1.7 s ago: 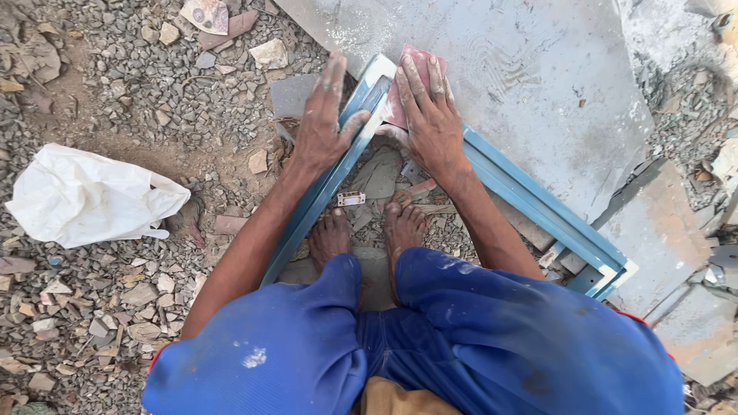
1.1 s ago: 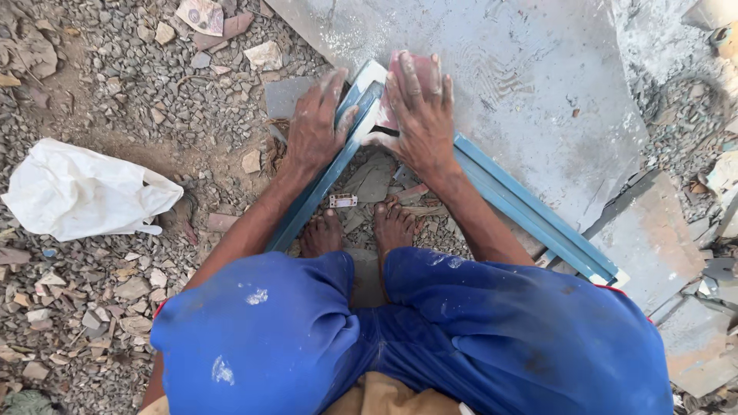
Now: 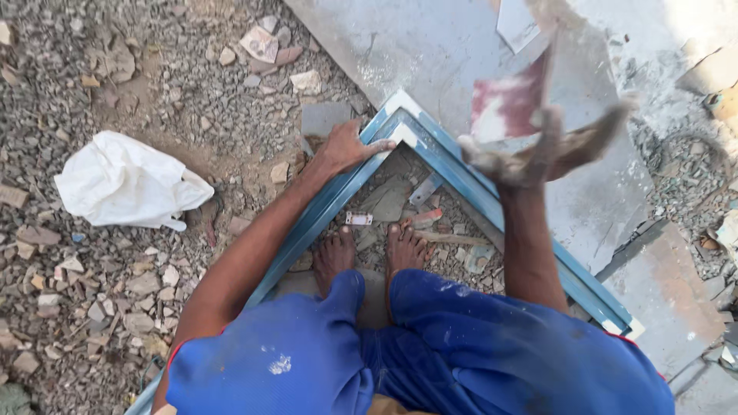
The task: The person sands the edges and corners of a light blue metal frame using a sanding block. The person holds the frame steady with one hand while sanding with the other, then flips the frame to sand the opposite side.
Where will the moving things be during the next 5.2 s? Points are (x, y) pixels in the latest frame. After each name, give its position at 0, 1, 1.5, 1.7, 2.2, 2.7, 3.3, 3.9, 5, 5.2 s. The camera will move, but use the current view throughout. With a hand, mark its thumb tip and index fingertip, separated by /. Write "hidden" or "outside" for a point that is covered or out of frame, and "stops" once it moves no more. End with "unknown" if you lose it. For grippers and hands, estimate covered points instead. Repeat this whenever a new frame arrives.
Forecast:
reddish sandpaper piece: (510, 101) (517, 70) (470, 69) (468, 75) (473, 72) (473, 74) (487, 52) (503, 25) (448, 56) (448, 58)
left hand: (392, 144)/(367, 134) (408, 139)/(376, 121) (405, 140)/(377, 131) (409, 140)/(375, 122) (410, 137)/(376, 122) (412, 135)/(378, 120) (408, 118)/(382, 125) (395, 118)/(370, 122) (404, 131)/(375, 133) (404, 132)/(378, 139)
right hand: (472, 152)/(550, 127) (472, 89)/(548, 61) (446, 66)/(489, 22) (443, 77)/(484, 26) (447, 76)/(486, 28) (448, 77)/(485, 30) (450, 55)/(505, 6) (462, 16)/outside (439, 71)/(466, 25) (436, 69)/(467, 21)

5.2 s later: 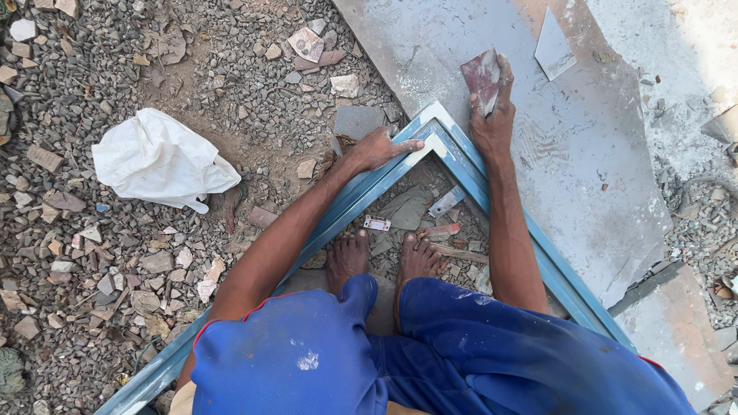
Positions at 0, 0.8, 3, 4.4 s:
left hand: (431, 145)/(401, 150) (432, 147)/(401, 147) outside (6, 208)/(11, 181)

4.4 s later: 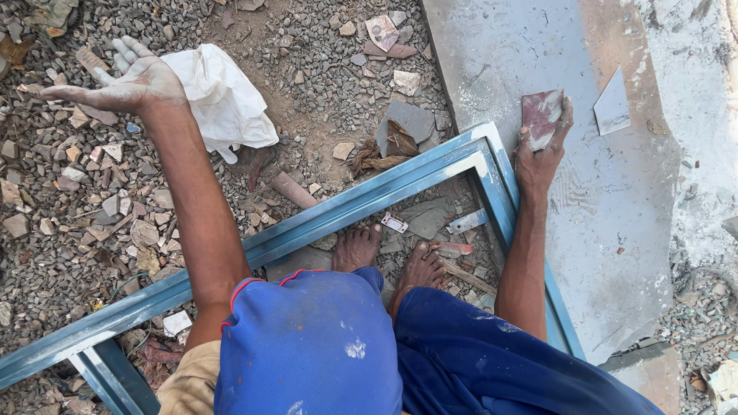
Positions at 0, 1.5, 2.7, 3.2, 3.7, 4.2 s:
reddish sandpaper piece: (541, 118) (559, 130) (483, 208) (471, 172) (481, 196) (494, 249)
left hand: (40, 99)/(49, 75) (344, 72)/(345, 46) (424, 162)/(418, 151) (426, 162)/(416, 151) (423, 164)/(414, 160) (427, 163)/(413, 153)
right hand: (519, 125)/(568, 99) (556, 140)/(581, 114) (461, 212)/(473, 176) (452, 209)/(471, 172) (460, 209)/(470, 177) (471, 242)/(490, 223)

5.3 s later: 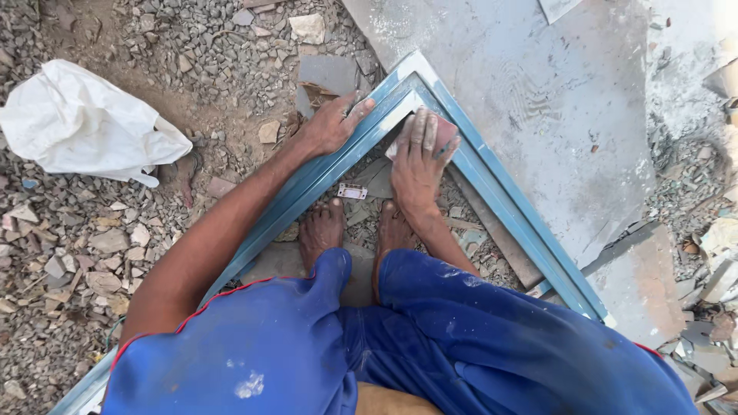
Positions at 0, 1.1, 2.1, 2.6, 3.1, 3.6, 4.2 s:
reddish sandpaper piece: (427, 136) (439, 157) (514, 144) (337, 153) (363, 138) (384, 126) (373, 118)
left hand: (370, 105)/(358, 96) outside outside (285, 54)/(345, 78) (314, 82)/(339, 81) (319, 94)/(331, 85) (331, 107)/(339, 104)
right hand: (414, 162)/(425, 128) (428, 170)/(459, 142) (486, 166)/(519, 134) (322, 180)/(322, 146) (327, 169)/(351, 130) (346, 145)/(386, 119) (332, 150)/(360, 107)

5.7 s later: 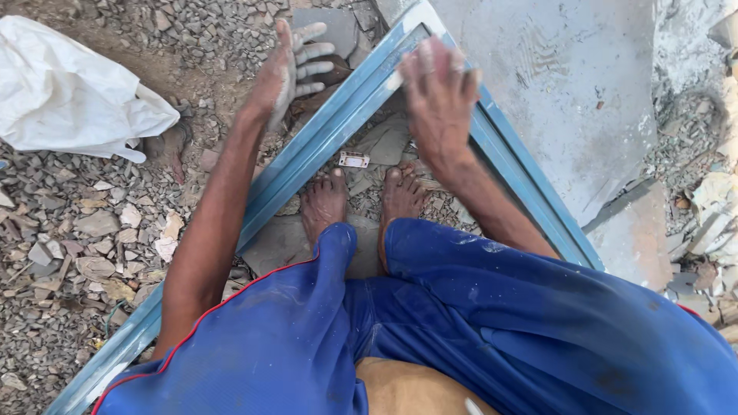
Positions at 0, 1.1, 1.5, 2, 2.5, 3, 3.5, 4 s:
reddish sandpaper piece: (431, 69) (382, 121) (411, 92) (376, 129) (400, 97) (423, 69) (372, 124) (372, 107)
left hand: (280, 29)/(324, 30) (265, 11)/(312, 6) (278, 14)/(319, 10) (266, 9)/(312, 5) (271, 9)/(318, 6) (272, 9)/(316, 9) (274, 13)/(318, 8) (274, 19)/(319, 20)
right hand: (420, 109)/(393, 70) (405, 125)/(387, 91) (415, 118)/(396, 83) (406, 125)/(381, 92) (415, 122)/(394, 81) (422, 115)/(396, 72) (393, 125)/(381, 90) (384, 123)/(389, 79)

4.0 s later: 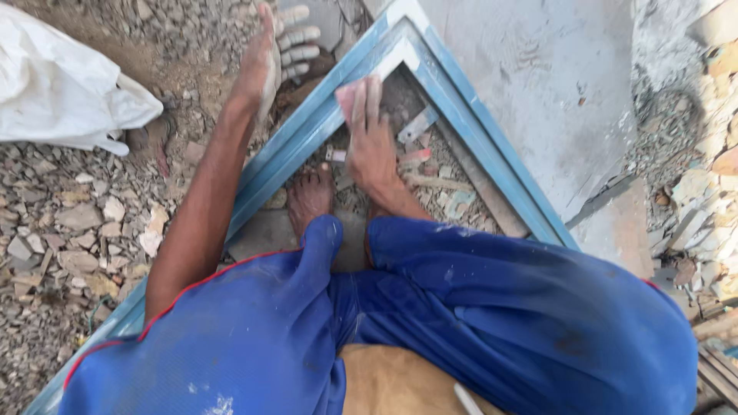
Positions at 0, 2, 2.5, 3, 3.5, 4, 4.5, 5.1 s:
reddish sandpaper piece: (359, 101) (564, 289) (468, 286) (454, 217) stops
thin grey metal scraper plate: hidden hidden hidden outside (500, 236) (486, 280) (436, 297) (477, 326)
right hand: (371, 118)/(375, 74) (559, 307)/(556, 272) (454, 294)/(449, 290) (445, 241)/(462, 237) (435, 207)/(435, 195) (439, 238)/(429, 227) (401, 266)/(385, 257) (451, 309)/(464, 303)

